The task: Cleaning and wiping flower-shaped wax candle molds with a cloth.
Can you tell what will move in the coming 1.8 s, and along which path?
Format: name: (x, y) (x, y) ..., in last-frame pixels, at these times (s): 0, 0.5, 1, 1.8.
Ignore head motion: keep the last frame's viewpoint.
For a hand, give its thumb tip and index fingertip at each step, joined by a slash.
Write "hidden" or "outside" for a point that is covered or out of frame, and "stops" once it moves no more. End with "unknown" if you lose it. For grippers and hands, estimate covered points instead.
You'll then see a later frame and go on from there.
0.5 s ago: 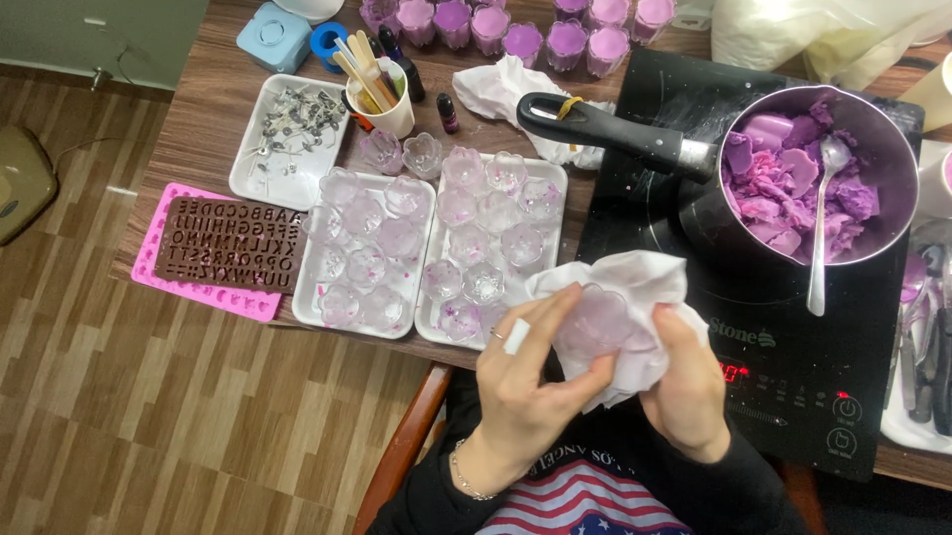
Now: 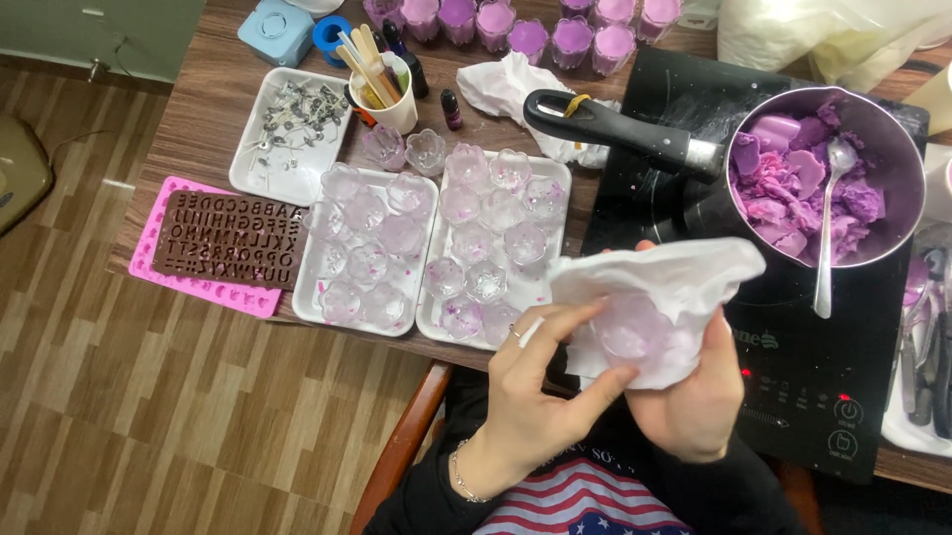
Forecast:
translucent flower-shaped candle mold: (631, 325) (614, 307) (606, 298) (614, 329)
white wiping cloth: (662, 294) (653, 296) (649, 309) (661, 296)
left hand: (630, 372)/(597, 306) (618, 350)/(583, 277) (592, 329)/(569, 282) (625, 370)/(582, 277)
right hand: (711, 295)/(646, 251) (693, 304)/(633, 249) (678, 303)/(627, 249) (675, 299)/(630, 279)

